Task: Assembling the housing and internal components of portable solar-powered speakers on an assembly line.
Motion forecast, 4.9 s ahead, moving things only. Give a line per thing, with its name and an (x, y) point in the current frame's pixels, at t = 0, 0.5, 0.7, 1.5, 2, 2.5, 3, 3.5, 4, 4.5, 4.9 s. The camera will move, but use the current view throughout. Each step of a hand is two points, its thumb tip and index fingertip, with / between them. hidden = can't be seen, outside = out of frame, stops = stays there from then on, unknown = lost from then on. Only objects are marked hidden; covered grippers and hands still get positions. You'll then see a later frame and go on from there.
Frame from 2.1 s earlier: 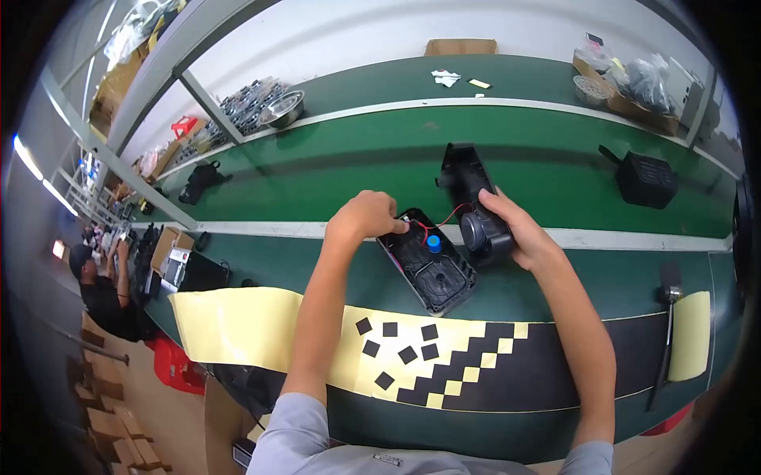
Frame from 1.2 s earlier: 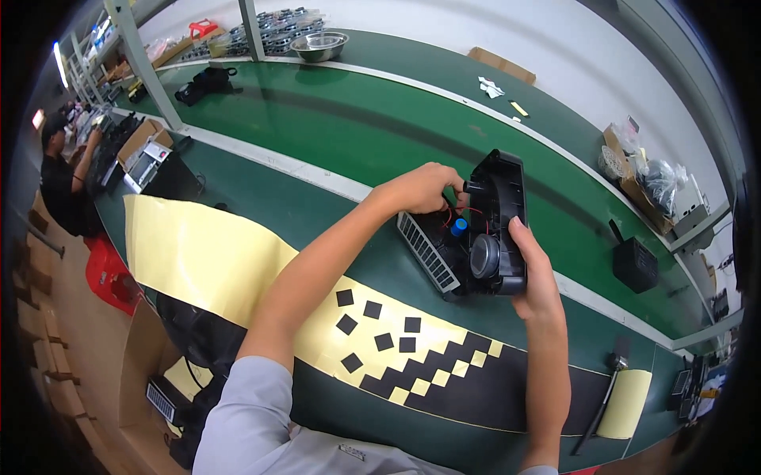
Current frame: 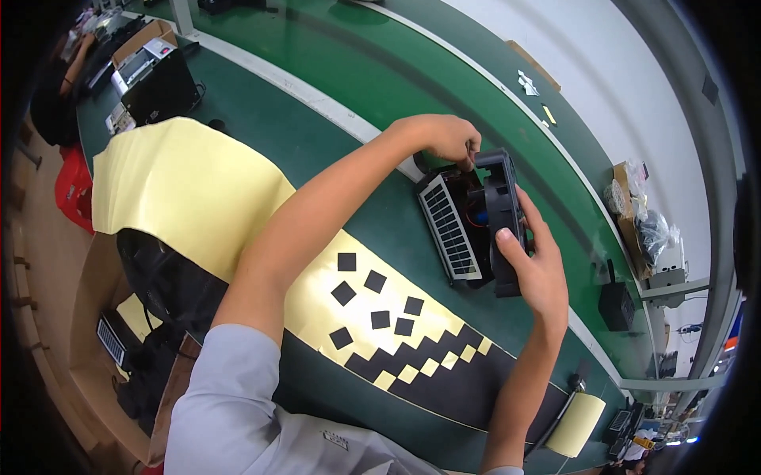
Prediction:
black rear speaker housing with solar panel: (454, 228) (447, 228) (445, 229) (439, 229) (435, 227) (446, 230) (509, 257) (523, 270) (513, 260) (511, 259) (524, 270)
black front speaker cover with driver: (502, 222) (482, 210) (479, 212) (473, 210) (470, 203) (479, 205) (539, 238) (549, 246) (537, 235) (534, 233) (544, 248)
left hand: (463, 166)/(470, 161) (449, 160)/(463, 167) (450, 164)/(462, 168) (453, 165)/(462, 171) (457, 164)/(464, 171) (461, 169)/(466, 174) (460, 202)/(464, 196) (456, 208)/(455, 197) (459, 207)/(459, 199) (461, 201)/(461, 195) (510, 189)/(490, 193)
right hand: (497, 231)/(516, 193) (470, 239)/(498, 187) (464, 239)/(495, 189) (462, 241)/(491, 186) (463, 243)/(498, 184) (468, 255)/(497, 190) (496, 283)/(525, 217) (491, 270)/(521, 214) (492, 255)/(513, 215) (493, 259)/(512, 217) (526, 242)/(535, 223)

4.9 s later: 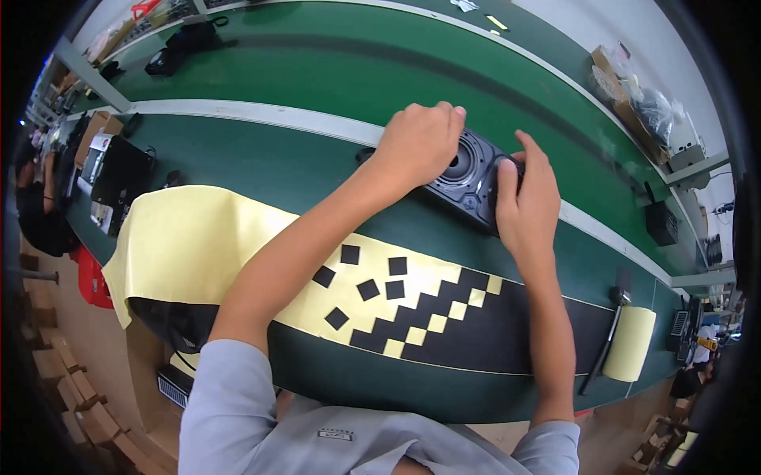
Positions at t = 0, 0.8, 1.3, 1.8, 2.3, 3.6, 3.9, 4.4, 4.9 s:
black rear speaker housing with solar panel: (458, 208) (474, 199) (497, 194) (503, 179) (519, 82) (611, 164) stops
black front speaker cover with driver: (473, 173) (499, 173) (504, 247) (510, 230) (512, 101) (607, 187) stops
left hand: (459, 115)/(444, 127) (448, 93)/(435, 117) (413, 178)/(428, 144) (402, 147)/(421, 142) outside unknown
right hand: (497, 166)/(501, 141) (505, 143)/(509, 154) (442, 236)/(467, 169) (445, 231)/(467, 171) (494, 129)/(516, 74) (409, 254)/(405, 242) (410, 259)/(392, 247) (415, 266)/(388, 260) (412, 265)/(387, 259)

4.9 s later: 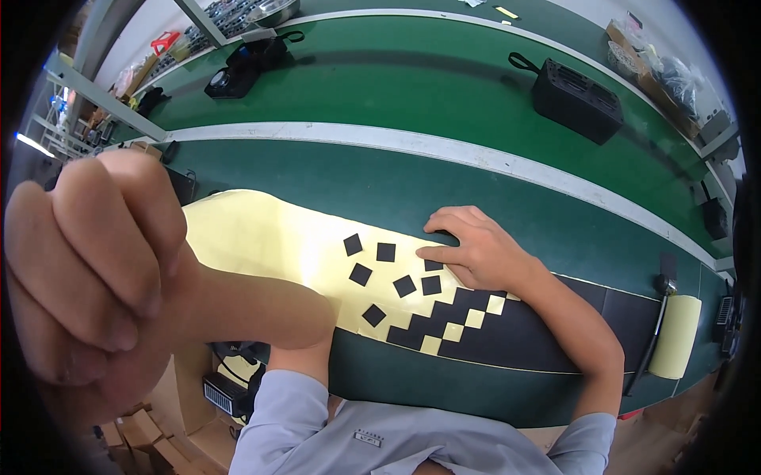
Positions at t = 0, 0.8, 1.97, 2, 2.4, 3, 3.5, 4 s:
small black square foam pad: (433, 262) (433, 262) (442, 254) (445, 252) (448, 251) (436, 249) (423, 218) (433, 217)

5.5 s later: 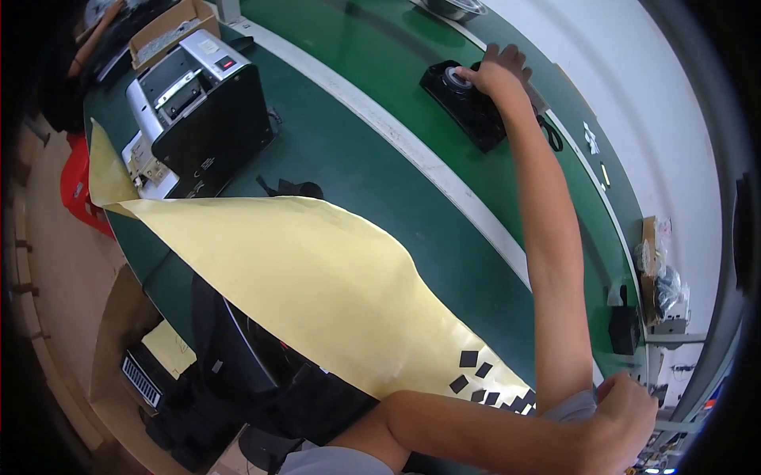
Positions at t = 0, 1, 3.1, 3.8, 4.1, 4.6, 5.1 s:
black rear speaker housing with solar panel: (505, 101) (530, 111) (560, 314) (564, 330) (572, 342) (556, 340) (544, 346)
black front speaker cover with driver: (465, 106) (477, 119) (585, 364) (593, 364) (591, 362) (597, 370) (572, 352)
left hand: (623, 438)/(615, 428) (609, 424)/(606, 418) (610, 302)/(590, 279) (563, 266)/(548, 252) (569, 266)/(562, 247) (543, 273)/(536, 253) (534, 287)/(525, 261)
right hand: (460, 66)/(480, 61) (485, 98)/(489, 84) (554, 328)/(549, 324) (529, 382)/(542, 374) (529, 382)/(544, 369) (566, 359)/(569, 354) (562, 327)/(555, 327)

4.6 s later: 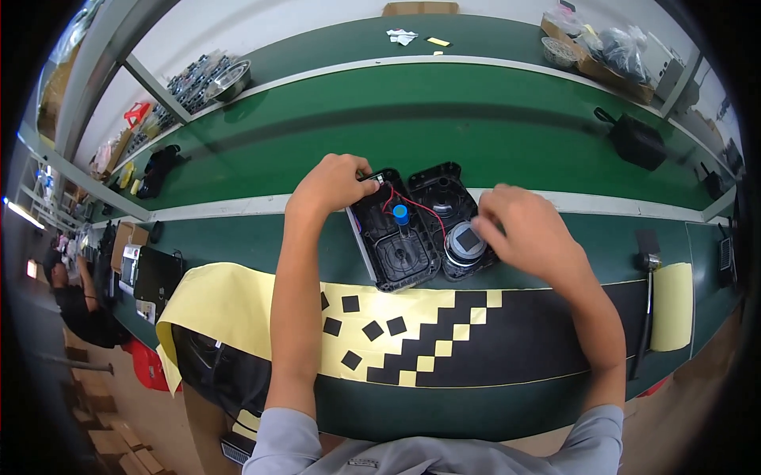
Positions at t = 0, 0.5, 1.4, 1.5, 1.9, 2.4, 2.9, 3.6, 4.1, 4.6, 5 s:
black rear speaker housing with solar panel: (392, 232) (398, 244) (419, 237) (419, 235) (424, 235) (437, 218) (433, 223) (435, 227) (437, 226) (441, 220) (447, 219)
black front speaker cover with driver: (452, 221) (454, 221) (475, 204) (478, 202) (492, 191) (503, 183) (518, 172) (500, 179) (471, 187) (443, 201) (438, 204)
small black square foam pad: (467, 239) (467, 239) (487, 234) (490, 230) (513, 217) (516, 206) (525, 200) (491, 225) hidden hidden hidden
left hand: (374, 186)/(363, 177) (380, 202)/(369, 190) (401, 203)/(382, 176) (404, 197)/(380, 166) (407, 197)/(381, 159) (413, 178)/(383, 151) (419, 178)/(417, 159) (434, 207)/(435, 202) (420, 182)/(423, 180) (398, 162)/(406, 156) (384, 162)/(399, 158)
right hand: (479, 231)/(490, 221) (464, 202)/(478, 206) (488, 185)/(472, 177) (496, 180)/(478, 175) (513, 178)/(478, 177) (520, 156)/(476, 166) (541, 142)/(501, 148) (513, 148)/(499, 149) (458, 170)/(457, 131) (423, 205)/(427, 148) (417, 210)/(424, 152)

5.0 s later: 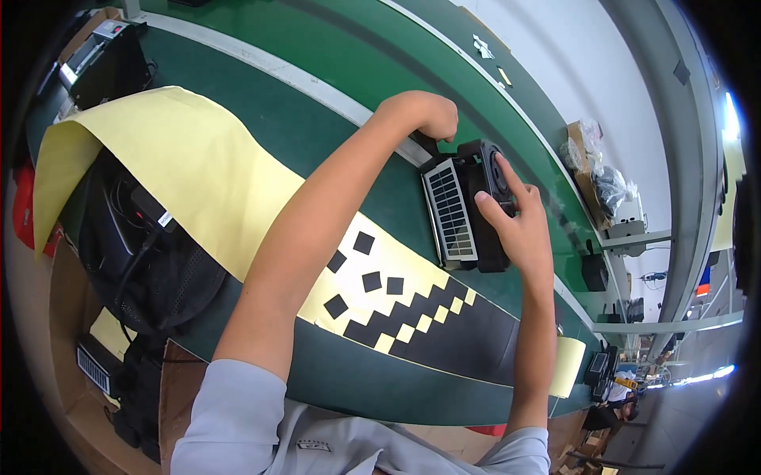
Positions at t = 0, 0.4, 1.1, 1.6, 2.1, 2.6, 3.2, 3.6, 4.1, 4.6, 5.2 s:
black rear speaker housing with solar panel: (452, 213) (453, 213) (452, 214) (457, 215) (484, 231) (486, 238) (481, 237) (476, 252) (486, 240) (476, 243) (507, 200)
black front speaker cover with driver: (490, 204) (489, 204) (489, 201) (494, 199) (516, 213) (516, 218) (507, 215) (499, 231) (501, 214) (500, 222) (483, 234)
left hand: (439, 134)/(444, 139) (437, 134)/(439, 138) (434, 132)/(435, 134) (437, 141)/(442, 143) (461, 184)/(466, 174) (459, 186)/(460, 183) (483, 169)/(480, 166) (501, 177)/(486, 178) (506, 169)/(486, 171) (510, 182)/(488, 180) (500, 181)/(484, 162)
right hand: (478, 198)/(499, 160) (477, 199)/(499, 160) (470, 199)/(495, 156) (468, 207)/(489, 157) (497, 231)/(512, 180) (491, 241)/(508, 193) (481, 245)/(498, 199) (505, 225)/(511, 206) (523, 201)/(519, 196) (533, 231)/(531, 225) (528, 232)/(529, 217)

